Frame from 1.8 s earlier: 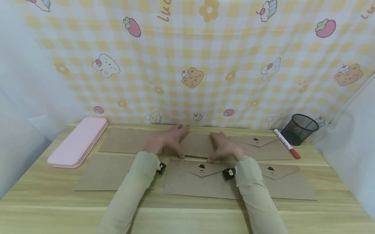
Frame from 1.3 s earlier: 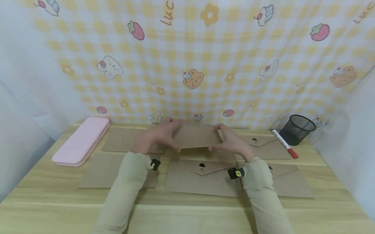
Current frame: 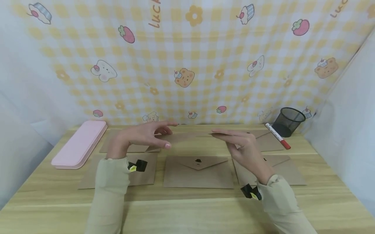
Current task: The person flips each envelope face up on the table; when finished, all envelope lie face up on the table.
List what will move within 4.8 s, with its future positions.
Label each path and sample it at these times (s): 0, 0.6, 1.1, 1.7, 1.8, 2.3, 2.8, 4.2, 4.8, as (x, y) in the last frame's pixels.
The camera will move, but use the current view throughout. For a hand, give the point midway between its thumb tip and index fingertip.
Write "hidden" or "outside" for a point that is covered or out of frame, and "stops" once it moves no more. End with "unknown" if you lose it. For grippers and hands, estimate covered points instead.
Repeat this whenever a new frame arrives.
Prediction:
brown paper envelope: (189, 136) (193, 129) (200, 126) (198, 134) (197, 134) (193, 130) (194, 130) (195, 143) (195, 143)
left hand: (172, 135) (151, 121) (164, 126) (163, 131) (163, 131) (160, 127) (162, 130) (170, 145) (171, 150)
right hand: (219, 137) (224, 134) (227, 131) (226, 129) (225, 129) (219, 132) (214, 138) (215, 152) (212, 152)

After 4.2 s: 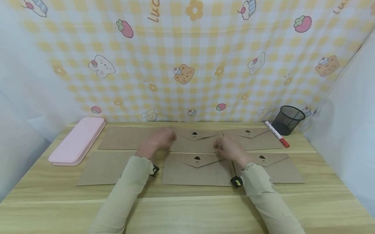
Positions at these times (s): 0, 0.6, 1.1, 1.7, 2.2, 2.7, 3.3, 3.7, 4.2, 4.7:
brown paper envelope: (118, 168) (118, 168) (118, 168) (118, 168) (116, 171) (119, 175) (123, 174) (123, 171) (126, 167) (128, 166)
left hand: (169, 143) (170, 148) (155, 145) (105, 168) (106, 172) (106, 179) (113, 175) (112, 172) (119, 169) (117, 168)
right hand: (214, 150) (211, 150) (212, 139) (155, 159) (141, 181) (137, 185) (141, 183) (139, 177) (143, 166) (154, 164)

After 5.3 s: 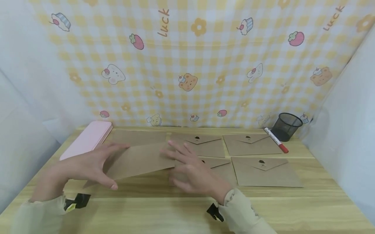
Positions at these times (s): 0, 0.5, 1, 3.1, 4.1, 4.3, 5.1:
brown paper envelope: (134, 162) (132, 165) (133, 166) (130, 167) (123, 171) stops
left hand: (121, 166) (120, 168) (122, 169) (104, 167) (93, 158) (95, 158) (98, 155)
right hand: (172, 181) (167, 174) (171, 174) (146, 170) (146, 140) (145, 140) (149, 146)

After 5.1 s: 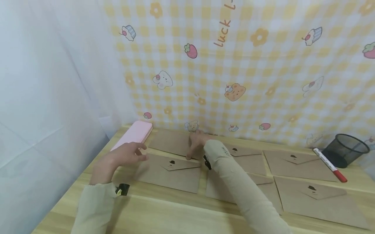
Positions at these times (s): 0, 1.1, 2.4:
brown paper envelope: (175, 144) (192, 160) (221, 148)
left hand: (144, 155) (172, 161) (174, 147)
right hand: (187, 151) (228, 181) (248, 163)

